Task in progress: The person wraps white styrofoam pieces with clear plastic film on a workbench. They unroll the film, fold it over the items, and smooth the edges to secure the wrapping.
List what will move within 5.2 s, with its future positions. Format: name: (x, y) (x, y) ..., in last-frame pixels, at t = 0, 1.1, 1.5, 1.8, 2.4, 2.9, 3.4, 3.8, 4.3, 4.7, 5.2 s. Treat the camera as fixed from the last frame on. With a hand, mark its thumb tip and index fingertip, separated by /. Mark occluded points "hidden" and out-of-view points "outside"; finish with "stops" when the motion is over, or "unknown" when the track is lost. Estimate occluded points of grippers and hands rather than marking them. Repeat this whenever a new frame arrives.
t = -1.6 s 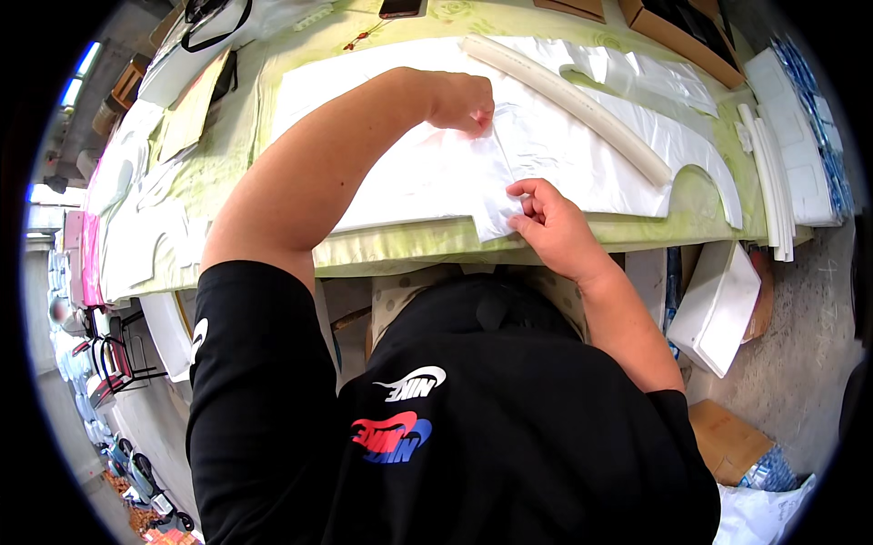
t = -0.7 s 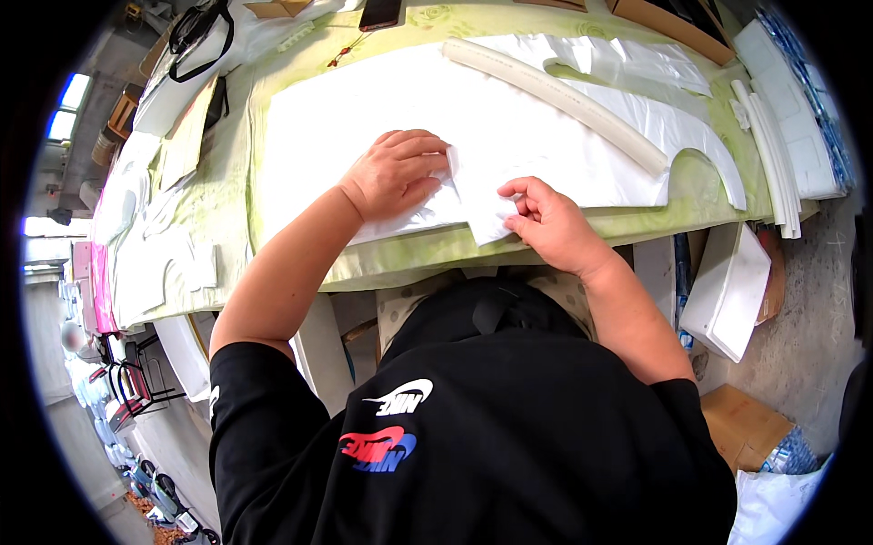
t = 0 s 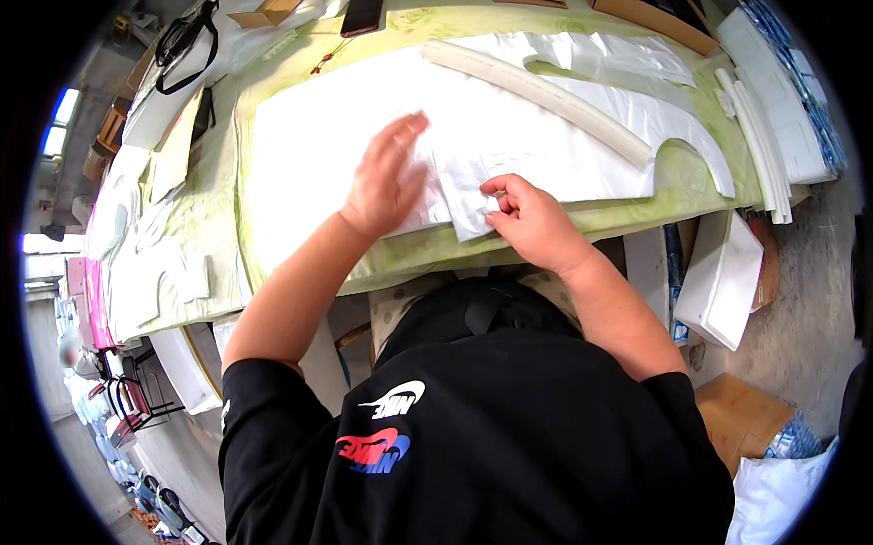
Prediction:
long white plastic tube: (544, 93) (544, 93) (544, 93) (544, 93) (544, 93) (544, 93) (544, 93) (544, 93) (544, 93) (530, 84) (530, 136)
thin white plastic bag: (465, 195) (485, 196) (474, 147) (470, 152) (474, 148) (425, 263) (386, 276) (223, 262) (220, 263) (207, 271) (207, 271)
left hand: (431, 174)/(433, 124) (468, 210)/(474, 165) (458, 172)/(454, 167) (454, 164)/(447, 153) (487, 217)/(494, 170) (437, 253)/(454, 251) (394, 279)/(381, 263) (219, 271)/(220, 252) (233, 260)/(233, 248) (224, 255)/(218, 242) (482, 189)/(497, 152)
right hand: (490, 217)/(486, 195) (518, 194)/(494, 172) (493, 158)/(506, 160) (488, 151)/(508, 157) (488, 152)/(482, 114) (445, 257)/(437, 221) (418, 243)/(414, 230) (409, 261)/(402, 255) (448, 249)/(438, 244) (591, 139)/(586, 104) (533, 208)/(556, 160)

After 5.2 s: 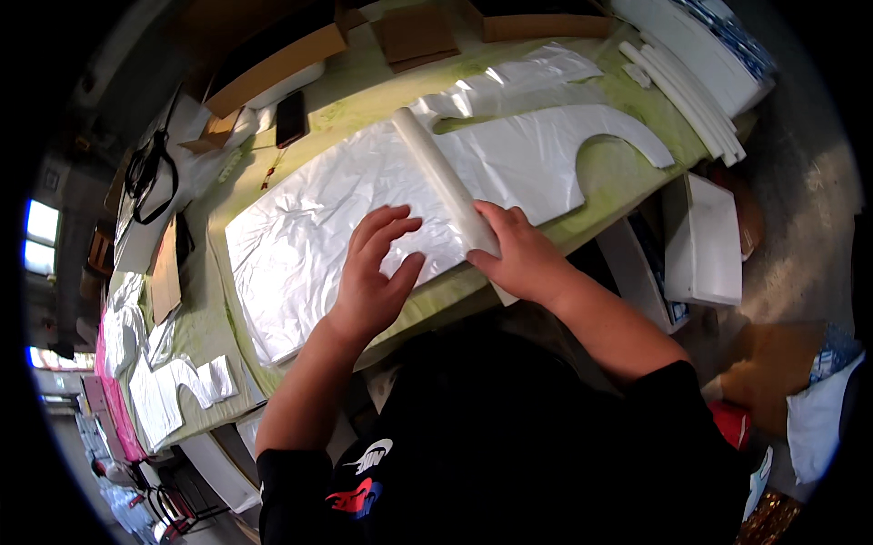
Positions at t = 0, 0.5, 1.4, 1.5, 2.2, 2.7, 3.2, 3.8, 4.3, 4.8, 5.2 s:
thin white plastic bag: (409, 195) (405, 212) (400, 210) (400, 209) (399, 209) (400, 209) (401, 208) (401, 211) (401, 208) (465, 161) (460, 154)
left hand: (416, 259)/(416, 224) (547, 207)/(536, 184) (533, 186)/(527, 184) (530, 184)/(523, 181) (536, 194)/(529, 178) (533, 188)/(527, 186) (542, 195)/(534, 190) (539, 185)/(530, 185) (528, 164)/(527, 169) (530, 178)/(527, 183) (564, 126)/(539, 102)
right hand: (473, 257)/(482, 205) (543, 261)/(541, 245) (551, 228)/(545, 214) (554, 232)/(549, 216) (559, 232)/(560, 214) (557, 231)/(560, 205) (558, 206)/(574, 168) (547, 185)/(560, 162) (570, 201)/(573, 180) (563, 130)/(570, 100) (555, 137)/(552, 107)

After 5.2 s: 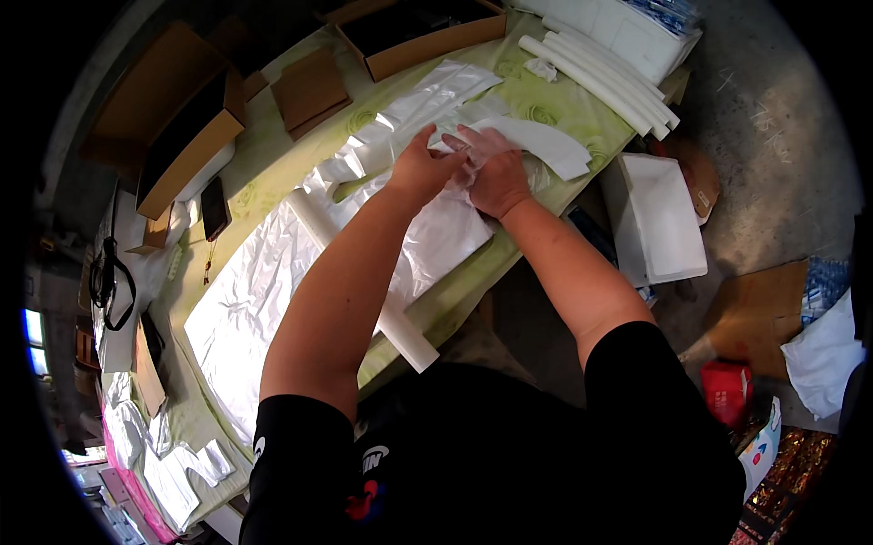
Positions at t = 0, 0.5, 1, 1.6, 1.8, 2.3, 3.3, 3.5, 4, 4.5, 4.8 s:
long white plastic tube: (341, 256) (341, 256) (341, 256) (324, 298) (321, 310) (290, 328) (285, 335) (286, 339) (257, 359) (234, 386) (228, 390)
thin white plastic bag: (379, 202) (304, 268) (308, 293) (299, 287) (319, 297) (311, 297) (287, 310) (290, 312) (257, 337) (228, 372) (223, 379)
left hand: (464, 157)/(438, 135) (233, 285)/(227, 265) (349, 282)/(321, 246) (347, 291)/(344, 254) (329, 287)/(325, 271) (323, 335)/(307, 309) (284, 321)/(271, 309) (306, 318)/(311, 301) (283, 355)/(288, 336) (253, 397)/(226, 369) (244, 385)/(205, 370)
right hand: (461, 167)/(449, 138) (488, 142)/(497, 117) (418, 255)/(402, 242) (386, 362)/(361, 353) (364, 324)/(344, 311) (326, 200)/(331, 172) (316, 346)/(291, 332) (320, 366)/(308, 358) (295, 429)/(286, 431) (338, 436)/(326, 438) (341, 434)/(328, 437)

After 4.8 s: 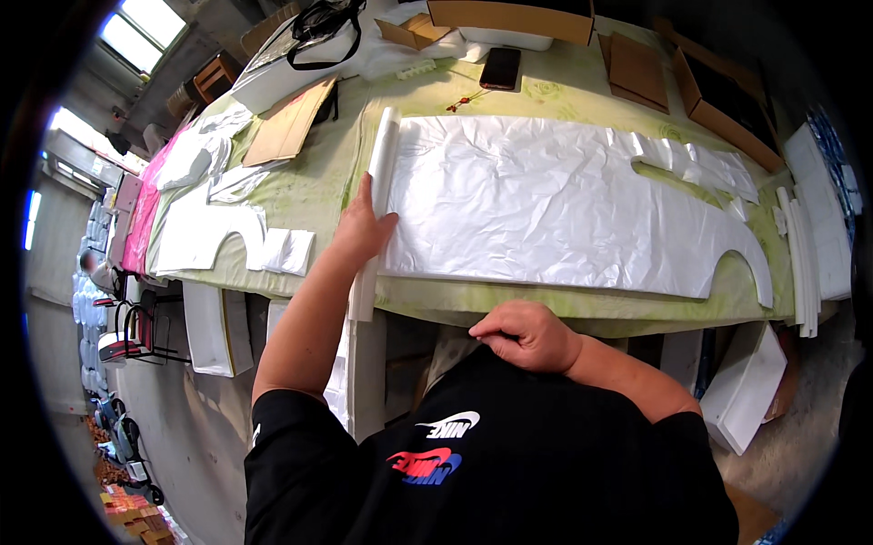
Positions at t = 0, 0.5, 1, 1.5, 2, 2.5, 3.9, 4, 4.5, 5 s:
long white plastic tube: (372, 208) (443, 203) (559, 236) (574, 258) (611, 321) (663, 373) (669, 205) stops
thin white plastic bag: (375, 195) (440, 185) (550, 218) (560, 236) (569, 236) (574, 255) (570, 276) (572, 281) (568, 292) (574, 278)
left hand: (392, 218)/(363, 173) (456, 201)/(414, 154) (541, 171)/(528, 137) (522, 143)/(520, 146) (528, 156)/(518, 156) (567, 218)/(560, 162) (568, 230)/(589, 198) (581, 245)/(592, 206) (578, 248)/(596, 211) (542, 281)/(563, 256)
right hand: (489, 340)/(477, 333) (494, 318)/(487, 267) (570, 334)/(576, 269) (589, 347)/(604, 281) (628, 438)/(642, 382) (661, 455)/(673, 428) (607, 317)/(587, 288) (601, 308)/(572, 287) (581, 290)/(576, 285) (579, 281)/(585, 274)

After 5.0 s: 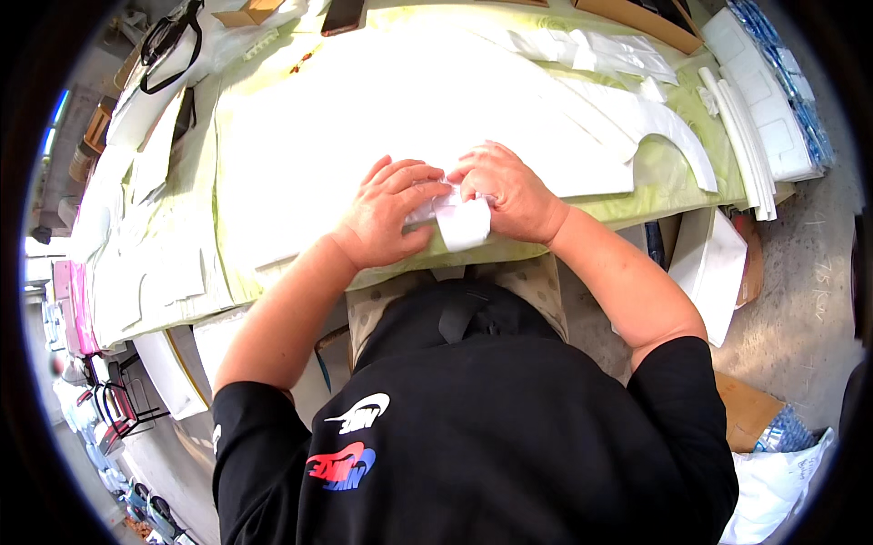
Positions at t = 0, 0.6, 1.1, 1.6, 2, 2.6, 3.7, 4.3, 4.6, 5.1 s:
thin white plastic bag: (458, 204) (431, 125) (449, 152) (454, 218) (448, 189) (435, 159) (404, 271) (330, 288) (205, 276) (185, 273)
left hand: (423, 217)/(438, 183) (436, 174)/(423, 173) (464, 201)/(440, 133) (428, 239)/(443, 196) (422, 210)/(423, 199) (433, 185)/(427, 161) (421, 266)/(383, 224) (324, 260)/(338, 256) (202, 256)/(198, 251) (199, 259)/(191, 247)
right hand: (465, 206)/(469, 197) (443, 139)/(468, 145) (462, 170)/(475, 144) (497, 219)/(477, 199) (478, 199)/(470, 190) (463, 173)/(475, 174) (424, 249)/(432, 209) (390, 254)/(380, 230) (392, 256)/(382, 240) (403, 258)/(395, 246)

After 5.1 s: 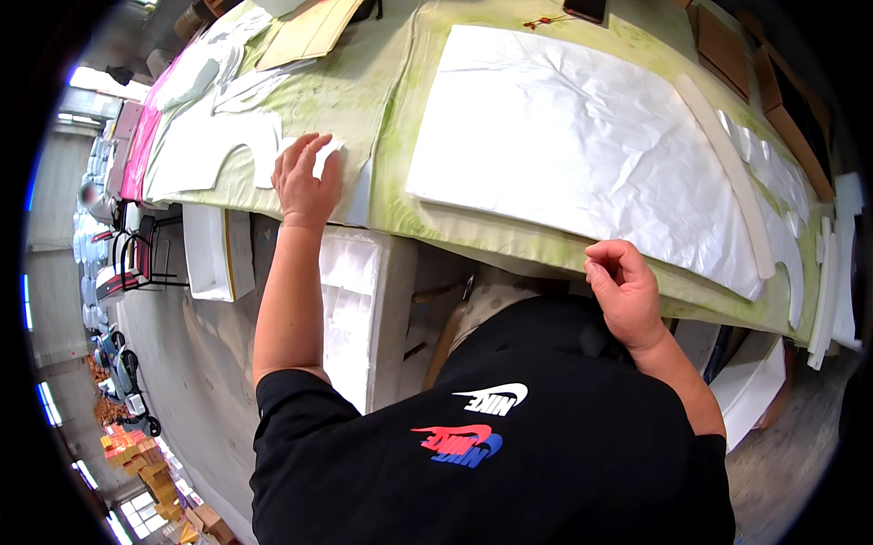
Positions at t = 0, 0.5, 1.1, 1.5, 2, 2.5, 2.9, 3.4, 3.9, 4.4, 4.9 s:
long white plastic tube: (735, 168) (722, 161) (710, 205) (696, 206) stops
thin white plastic bag: (621, 153) (621, 153) (621, 153) (618, 158) (624, 154) (615, 162) (615, 158) (689, 177) (705, 173) (504, 123) (574, 146)
left hand: (328, 156)/(324, 139) (424, 149)/(430, 127) (733, 257)/(746, 245) (729, 269)/(727, 251) (742, 244)/(734, 239) (736, 264)/(732, 244) (732, 240)/(727, 224) (778, 288)/(772, 285) (775, 169)/(771, 163) (485, 82)/(484, 66) (661, 210)/(682, 164)
right hand: (589, 269)/(589, 254) (744, 238)/(755, 208) (681, 280)/(711, 251) (706, 314)/(719, 300) (742, 282)/(753, 270) (761, 241)/(777, 230) (770, 247)/(783, 244) (762, 232)/(792, 222) (766, 233)/(784, 220) (765, 230)/(773, 221) (724, 262)/(738, 241)

